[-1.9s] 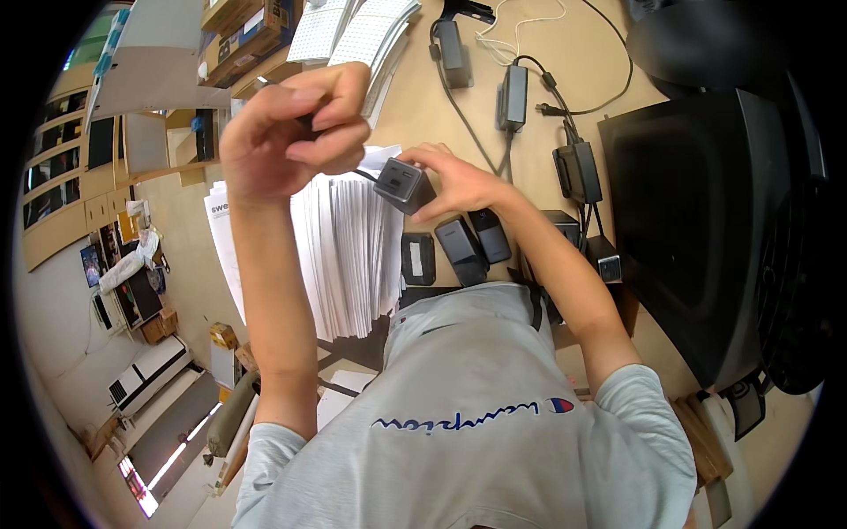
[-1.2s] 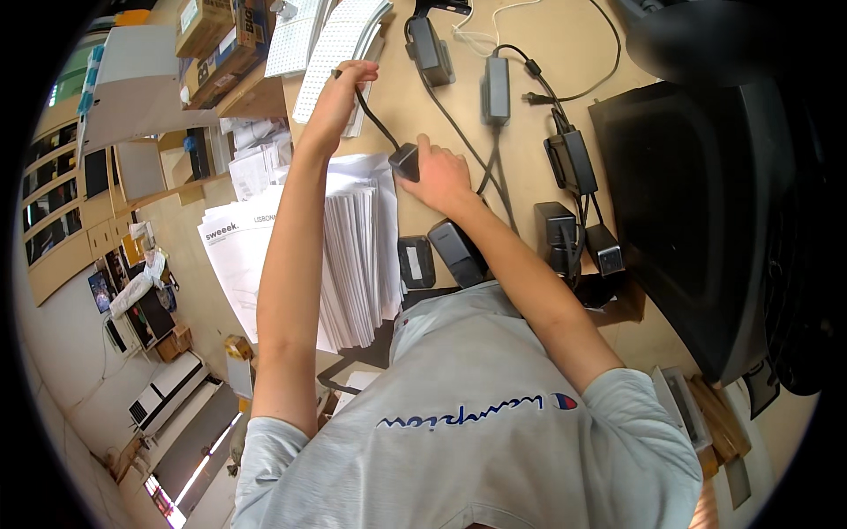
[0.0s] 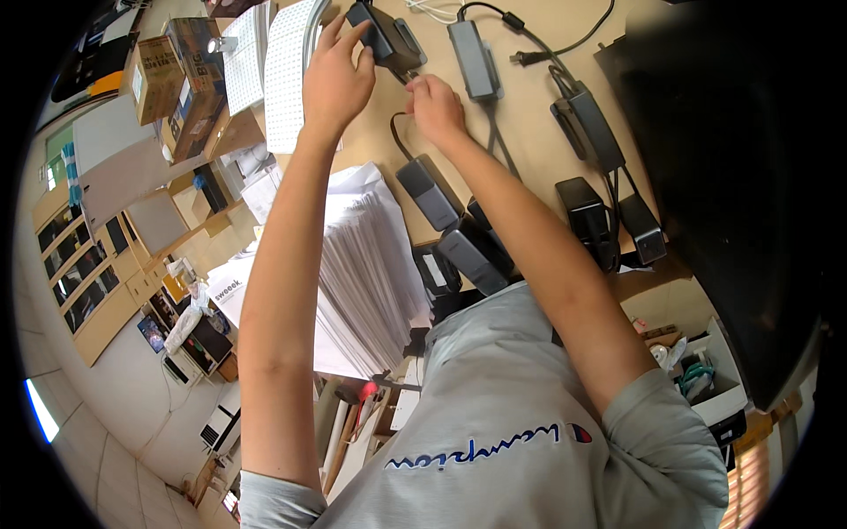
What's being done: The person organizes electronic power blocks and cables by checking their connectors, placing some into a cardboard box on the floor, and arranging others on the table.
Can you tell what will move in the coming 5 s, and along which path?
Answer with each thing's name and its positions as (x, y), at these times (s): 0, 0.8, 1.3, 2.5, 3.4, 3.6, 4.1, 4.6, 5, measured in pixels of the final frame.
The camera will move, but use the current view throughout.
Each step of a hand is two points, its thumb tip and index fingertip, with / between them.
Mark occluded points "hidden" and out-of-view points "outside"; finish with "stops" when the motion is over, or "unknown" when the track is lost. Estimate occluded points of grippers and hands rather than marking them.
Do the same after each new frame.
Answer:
dark gray power bank with built-in cable: (429, 193) (428, 194) (428, 195) (423, 197) (418, 228) stops
dark gray power bank with built-in cable: (582, 214) (582, 214) (582, 214) (582, 214) (579, 216) (580, 216) (481, 238) (442, 246) (400, 215)
left hand: (364, 51)/(365, 18) (356, 87)/(375, 29) (361, 92)/(374, 30) (359, 85)/(374, 26) (466, 135)/(459, 90) (487, 217)/(483, 180) (515, 245)/(451, 199) (485, 232)/(424, 204) (429, 209)/(387, 203)
right hand: (417, 80)/(410, 91) (405, 80)/(399, 90) (408, 80)/(405, 90) (407, 185)/(425, 146) (569, 226)/(578, 186) (571, 220)/(578, 195) (489, 242)/(470, 188) (438, 228)/(447, 191) (497, 186)/(454, 142)

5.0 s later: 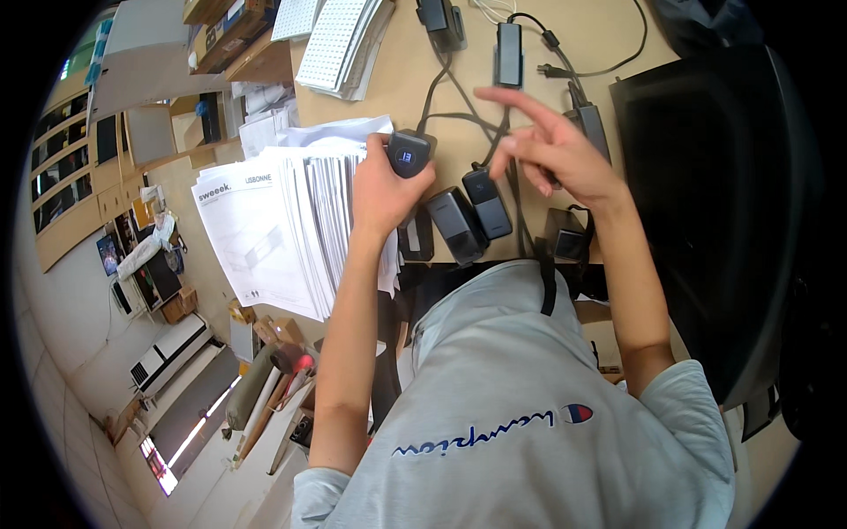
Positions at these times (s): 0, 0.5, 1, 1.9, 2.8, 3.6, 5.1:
dark gray power bank with built-in cable: (408, 159) (410, 160) (410, 157) (396, 176) (414, 169) stops
dark gray power bank with built-in cable: (566, 235) hidden hidden hidden (574, 238) (442, 230) (398, 176)
left hand: (433, 163)/(395, 150) (424, 159)/(393, 139) (423, 150)/(384, 116) (410, 65)/(440, 28) (490, 191)/(508, 162) (446, 191)/(457, 179) (413, 199)/(377, 163)
right hand: (508, 144)/(479, 104) (462, 59)/(436, 47) (440, 65)/(426, 80) (441, 53)/(435, 70) (594, 250)/(584, 214) (506, 149)/(496, 130) (392, 144)/(404, 124)

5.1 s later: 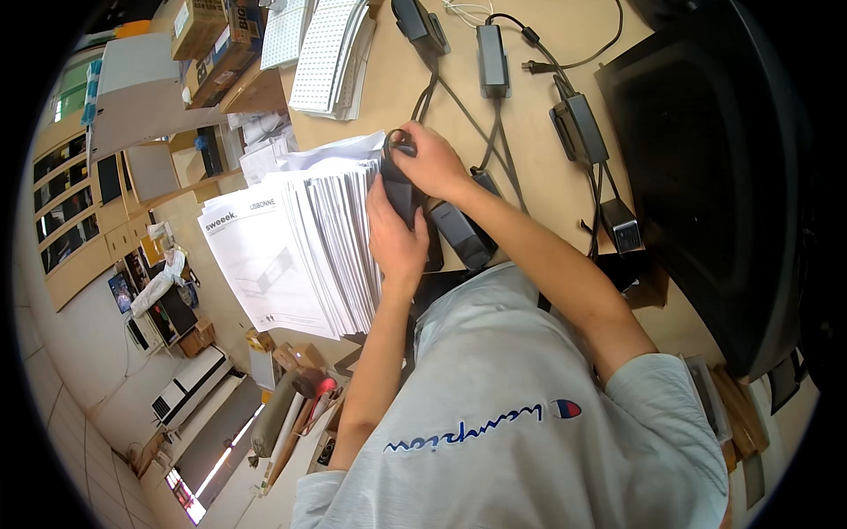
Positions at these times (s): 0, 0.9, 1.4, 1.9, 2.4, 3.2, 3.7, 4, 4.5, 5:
dark gray power bank with built-in cable: (400, 189) (398, 170) (390, 192) (389, 188) stops
blue-gray power bank with cable: (486, 189) (486, 189) (486, 189) (486, 189) (486, 189) (486, 189) (486, 206) (483, 199) (523, 214) (541, 197)
left hand: (417, 210)/(377, 177) (412, 179)/(386, 151) (396, 90)/(396, 53) (387, 70)/(414, 34) (392, 79)/(416, 34) (441, 238)/(432, 235) (473, 223)/(460, 219) (469, 223)/(459, 216) (472, 225)/(466, 221) (470, 232)/(462, 225)
right hand: (390, 158)/(400, 137) (430, 41)/(410, 52) (423, 69)/(412, 84) (425, 66)/(418, 83) (422, 61)/(413, 77) (486, 255)/(479, 217) (498, 236)/(501, 193) (482, 220)/(496, 170) (526, 210)/(528, 182) (543, 186)/(548, 170)

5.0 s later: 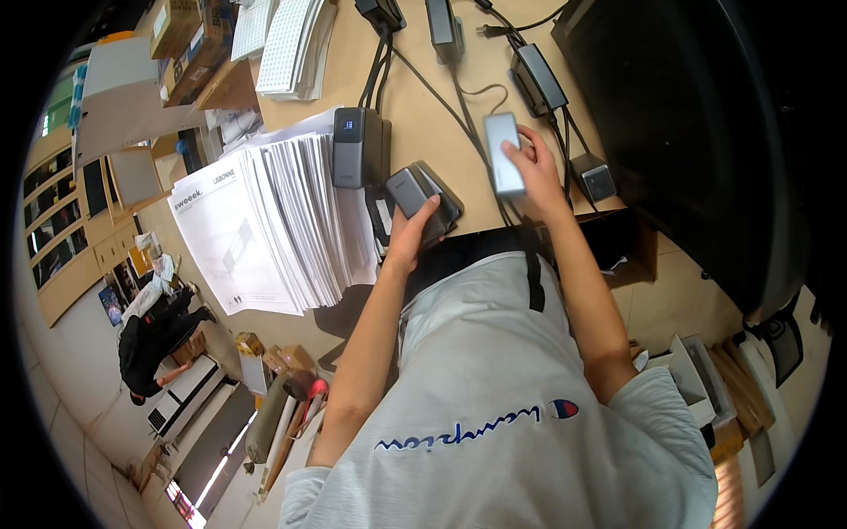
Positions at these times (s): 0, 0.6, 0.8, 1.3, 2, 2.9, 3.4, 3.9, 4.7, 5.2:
gray power bank: (416, 201) (431, 189) (438, 187) (439, 203) (451, 214) (420, 218) stops
blue-gray power bank with cable: (504, 153) (510, 154) (497, 161) (490, 173) (473, 167) (461, 179) stops
dark gray power bank with ports: (593, 177) (593, 177) (593, 177) (593, 177) (593, 177) (592, 170) (512, 282) (449, 269) (479, 211) (477, 206)
black charging cable: hidden hidden hidden hidden hidden (555, 291) (555, 291) (564, 188) (585, 223) (675, 315)
left hand: (435, 198)/(429, 195) (447, 202)/(437, 191) (463, 212)/(443, 191) (462, 240)/(450, 227) (448, 246)/(437, 230) (417, 234)/(389, 203) (511, 325)/(521, 259) (475, 259)/(472, 247) (485, 182)/(502, 188) (484, 178)/(496, 184)
right hand: (505, 143)/(512, 131) (520, 138)/(504, 141) (499, 146)/(495, 142) (484, 174)/(501, 154) (475, 184)/(481, 133) (585, 189)/(609, 155) (498, 315)/(521, 264) (557, 208)/(558, 208) (597, 220)/(589, 218) (672, 288)/(665, 273)

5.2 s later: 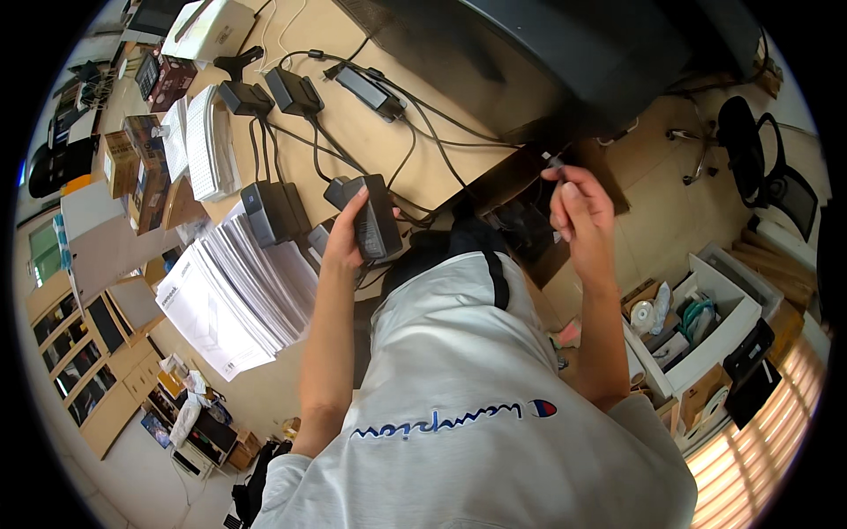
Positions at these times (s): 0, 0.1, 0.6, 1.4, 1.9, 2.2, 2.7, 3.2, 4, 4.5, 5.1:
dark gray power bank with ports: (375, 217) (375, 218) (393, 208) (443, 259) (434, 251) (461, 248) (491, 228) (476, 180) (405, 160) (423, 150) hidden
black charging cable: (510, 198) (519, 202) (466, 200) (448, 205) (442, 192) (447, 184) (452, 169) (434, 139) (429, 134) (429, 134) hidden
left hand: (362, 191)/(381, 191) (366, 191)/(385, 193) (427, 231)/(398, 187) (464, 306)/(456, 237) (466, 289)/(440, 236) (476, 272)/(458, 229) (476, 245)/(470, 201) (435, 190)/(436, 187) (391, 242)/(400, 215) (439, 253)/(437, 251) (467, 298)/(446, 292)
right hand: (564, 186)/(548, 177) (569, 190)/(556, 180) (499, 199)/(491, 184) (473, 239)/(477, 235) (462, 246)/(465, 238) (483, 240)/(480, 222) (495, 235)/(497, 203) (481, 206)/(498, 177) (434, 185)/(435, 163) (560, 356)/(568, 354) (550, 243)/(549, 237)

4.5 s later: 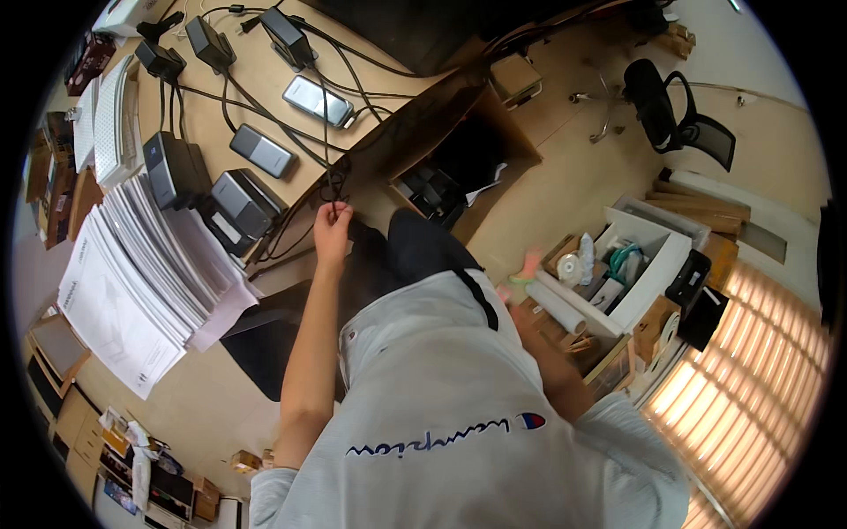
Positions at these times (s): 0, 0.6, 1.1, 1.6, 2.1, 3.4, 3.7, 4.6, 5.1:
power bank with attached black adapter: hidden (448, 193) (443, 204) (444, 203) (446, 214) (480, 258) (485, 265) (470, 269) (474, 262)
left hand: (345, 210)/(342, 209) (381, 269)/(357, 267) (389, 286)/(376, 280) (381, 285)/(370, 279) (379, 281)/(369, 275) (406, 201)/(395, 194) (392, 174)/(364, 192) (393, 182)/(362, 188) (395, 182)/(367, 182)
right hand: (494, 305)/(502, 302) (456, 194)/(454, 190) (443, 220)/(436, 210) (443, 223)/(435, 210) (435, 229)/(426, 208) (481, 262)/(486, 253) (488, 270)/(494, 261) (473, 272)/(469, 264) (477, 266)/(479, 259)

